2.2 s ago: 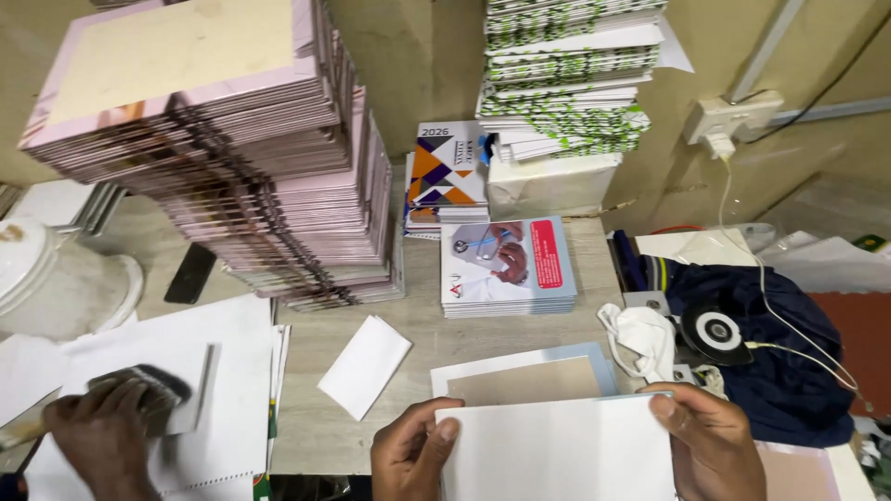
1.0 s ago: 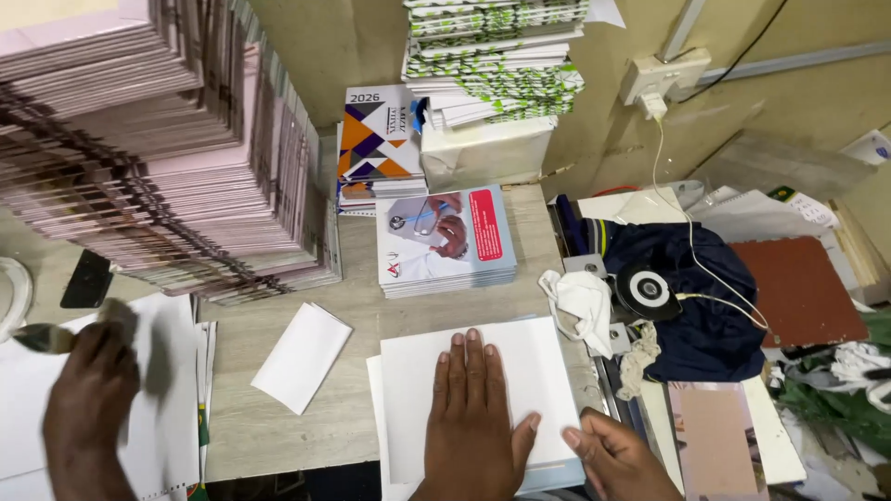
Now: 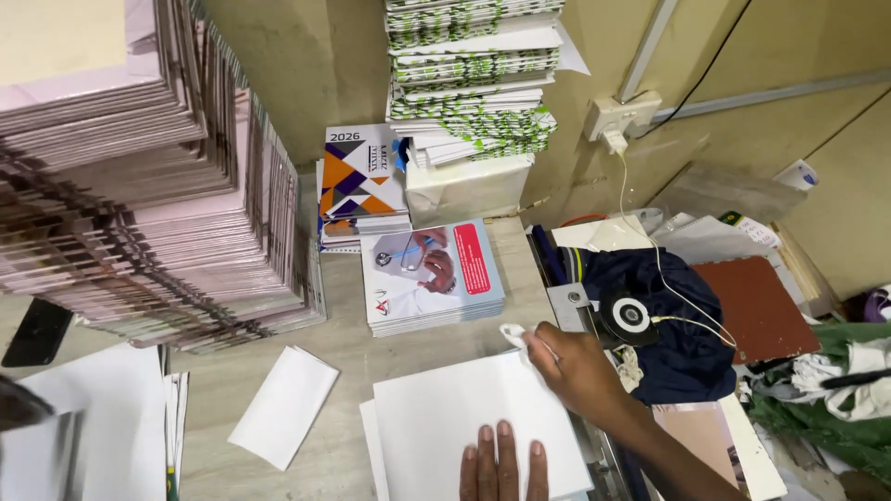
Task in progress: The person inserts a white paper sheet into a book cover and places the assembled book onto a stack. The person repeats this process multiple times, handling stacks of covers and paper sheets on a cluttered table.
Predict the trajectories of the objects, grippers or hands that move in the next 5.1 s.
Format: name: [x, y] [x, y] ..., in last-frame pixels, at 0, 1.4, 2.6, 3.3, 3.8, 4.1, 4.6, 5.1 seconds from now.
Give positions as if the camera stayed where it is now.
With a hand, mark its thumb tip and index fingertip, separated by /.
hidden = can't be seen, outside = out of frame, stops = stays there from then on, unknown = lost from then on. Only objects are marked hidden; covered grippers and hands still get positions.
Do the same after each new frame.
white-lined printed book cover: [480, 431] [480, 431] [490, 445] [479, 463] stops
white wiping cloth: [522, 338] [346, 450] outside [555, 484] [383, 497] [466, 351] [393, 387] [534, 431]
left hand: [537, 464]/[536, 444] outside/[537, 455] [388, 409]/[392, 393] [387, 410]/[400, 421] [377, 408]/[391, 411] [381, 401]/[393, 414] [373, 397]/[375, 434] [378, 394]/[381, 426]
right hand: [533, 359]/[535, 368] [380, 444]/[392, 451] outside [582, 459]/[589, 473] outside [472, 399]/[489, 408] [436, 375]/[457, 383] [553, 422]/[564, 445]

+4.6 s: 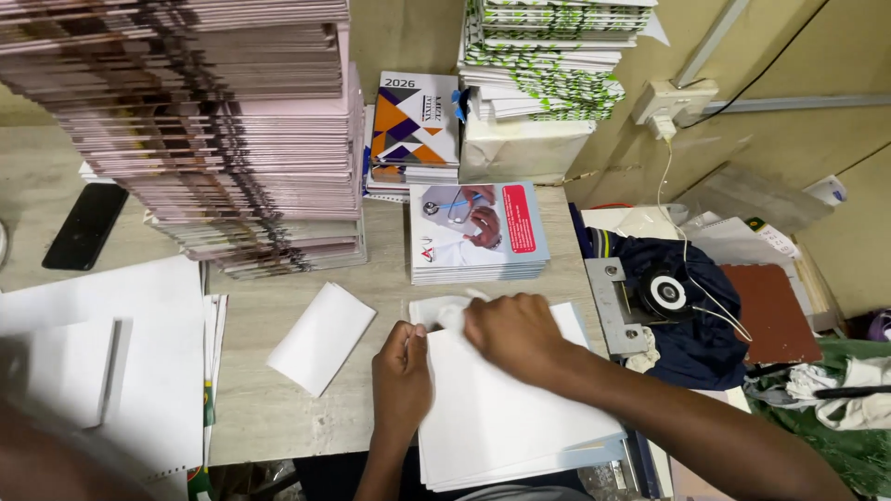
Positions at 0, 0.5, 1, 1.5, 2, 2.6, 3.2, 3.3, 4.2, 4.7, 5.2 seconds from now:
white-lined printed book cover: [512, 392] [512, 396] [517, 393] [520, 389] [515, 382] [515, 376] [539, 269] [516, 216] [496, 209] stops
white wiping cloth: [452, 312] [590, 359] [459, 349] [615, 324] [669, 304] stops
white paper sheet: [322, 338] [322, 338] [322, 338] [322, 338] [322, 338] [322, 338] [322, 338] [322, 338] [368, 324] [531, 468] [515, 407]
left hand: [420, 326]/[418, 361] [425, 323]/[425, 354] [417, 326]/[416, 358] [416, 344]/[429, 355] [456, 354]/[402, 314] [471, 370]/[400, 317] [374, 327]/[348, 289] [333, 314]/[318, 295] [351, 301]/[360, 303] [553, 478]/[536, 496] [365, 340]/[362, 348]
right hand: [479, 314]/[497, 326] [585, 373]/[594, 396] [442, 377]/[450, 362] [602, 331]/[615, 319] [574, 351]/[589, 302] [575, 348]/[598, 298] [612, 235]/[620, 199] [584, 195]/[593, 174] [594, 298]/[581, 278] [575, 476]/[578, 467] [604, 355]/[614, 362]

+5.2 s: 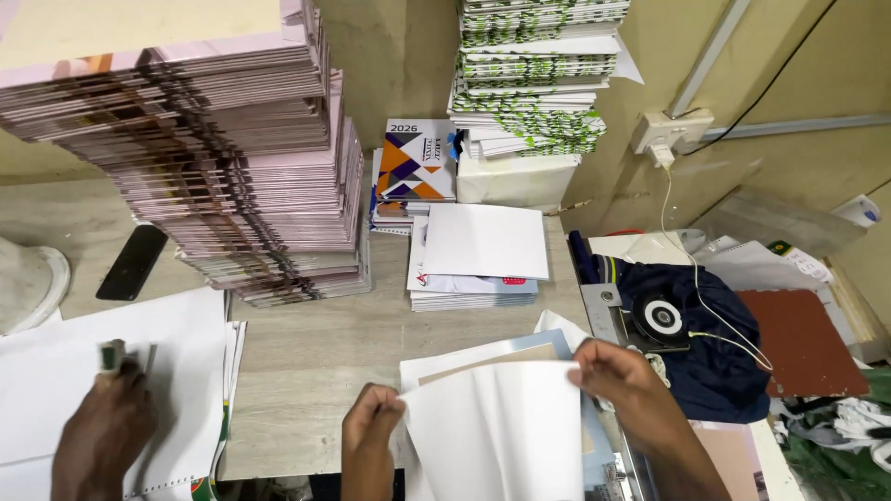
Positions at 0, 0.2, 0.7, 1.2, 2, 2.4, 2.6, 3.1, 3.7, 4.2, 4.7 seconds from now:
white wiping cloth: [571, 334] [571, 334] [571, 334] [571, 334] [571, 334] [571, 334] [571, 334] [571, 334] [580, 329] [464, 332] [427, 371]
white paper sheet: [494, 431] [497, 415] [495, 408] [501, 426] [520, 445] [517, 444] [501, 412] [488, 410] stops
blue-edged printed book cover: [522, 355] [522, 355] [506, 406] [508, 423] [525, 441] [521, 441] [507, 412] [495, 411] stops
left hand: [356, 365]/[354, 373] [399, 384]/[393, 380] [428, 395]/[391, 362] [410, 415]/[404, 391] [416, 434]/[429, 420] [408, 427]/[423, 412] [441, 385]/[406, 344] [595, 461]/[516, 370] [564, 459]/[546, 418] [571, 471]/[570, 458] unknown
right hand: [572, 378]/[582, 385] [552, 346]/[565, 339] [560, 362]/[569, 329] [584, 363]/[583, 394] [608, 373]/[624, 407] [606, 372]/[609, 406] [568, 338]/[569, 362] [577, 437]/[621, 459] [595, 331]/[600, 325] [458, 374]/[489, 390] [392, 417]/[413, 418]

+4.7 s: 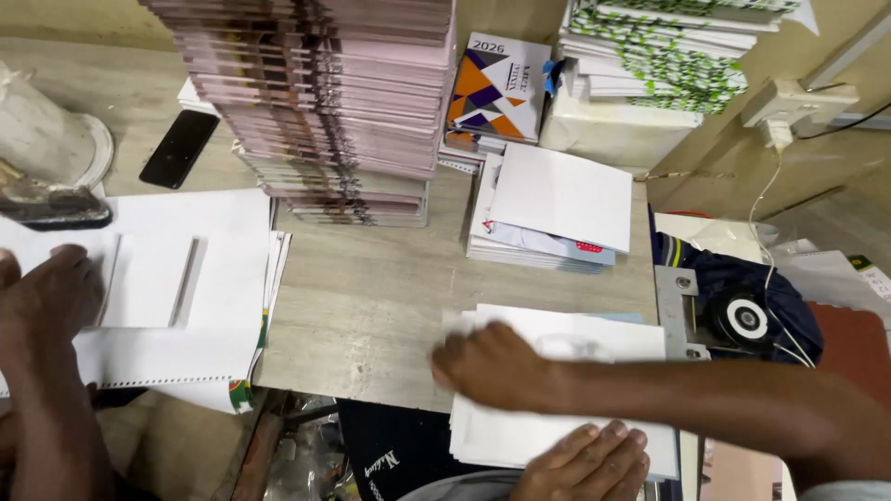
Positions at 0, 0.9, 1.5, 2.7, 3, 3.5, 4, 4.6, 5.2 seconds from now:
white wiping cloth: [550, 345] [561, 318] [543, 309] [581, 429] [641, 382] [734, 334] [565, 290] [559, 294] [601, 291]
right hand: [442, 363]/[463, 368] [566, 306]/[590, 323] [553, 339]/[566, 326] [535, 433]/[540, 392] [654, 391]/[658, 338] [714, 348]/[708, 309] [563, 348]/[496, 323] [603, 340]/[554, 301] [643, 370]/[603, 324]

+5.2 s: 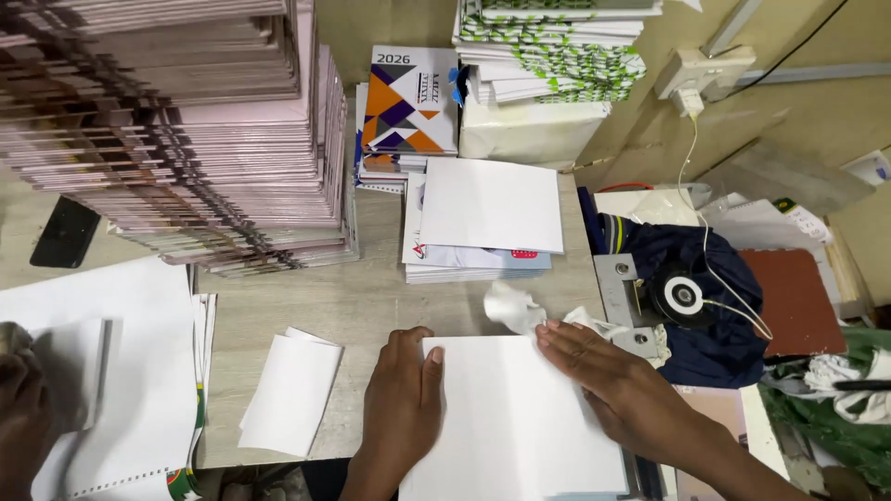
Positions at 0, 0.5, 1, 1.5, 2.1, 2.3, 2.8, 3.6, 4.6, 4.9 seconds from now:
white wiping cloth: [529, 312] [552, 317] stops
blue-edged printed book cover: [515, 417] [515, 407] [530, 196] [498, 202] [495, 238] [498, 217] [481, 230] [479, 243] [505, 232] [479, 236]
stack of doctor-print book covers: [476, 260] [476, 260] [476, 260] [481, 255] [489, 247] [500, 200] [480, 213] [475, 225] [506, 213] [475, 220]
left hand: [433, 351]/[428, 337] [420, 342]/[428, 343] [429, 216]/[436, 196] [429, 177]/[416, 202] [440, 214]/[432, 203] [440, 213]/[421, 170] [439, 226]/[411, 195] [442, 245]/[401, 214] [470, 238]/[468, 198] [445, 237]/[411, 202]
right hand: [586, 382]/[537, 347] [619, 376]/[613, 334] [629, 240]/[624, 231] [545, 194]/[542, 195] [538, 227]/[539, 210] [537, 220]/[561, 168] [504, 232]/[530, 214] [518, 236]/[524, 204] [515, 242]/[535, 207] [516, 240]/[525, 200]

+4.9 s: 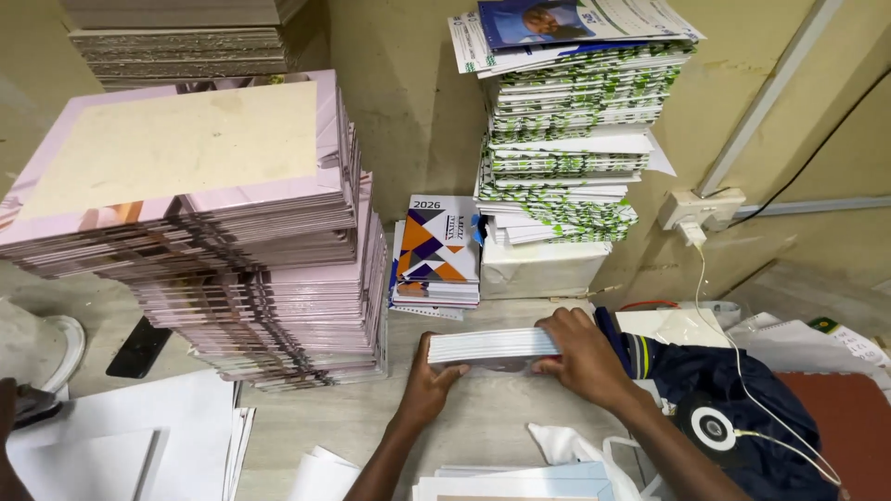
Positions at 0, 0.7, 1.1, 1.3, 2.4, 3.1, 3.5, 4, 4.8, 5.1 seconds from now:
blue-edged printed book cover: [497, 365] [497, 344] [496, 353] stops
white paper sheet: [323, 476] [323, 476] [323, 476] [323, 476] outside outside outside outside outside outside
blue-edged printed book cover: [512, 490] [512, 490] [512, 490] [512, 490] [512, 490] [512, 490] [512, 490] outside outside outside
left hand: [467, 363]/[437, 328] [485, 333]/[448, 303] [482, 341]/[447, 313] [465, 364]/[438, 334] outside outside outside/[414, 477] outside/[419, 495] outside outside
right hand: [533, 368]/[540, 331] [525, 283]/[536, 292] [502, 304]/[512, 331] [497, 313]/[509, 335] outside outside outside/[606, 500] outside outside outside

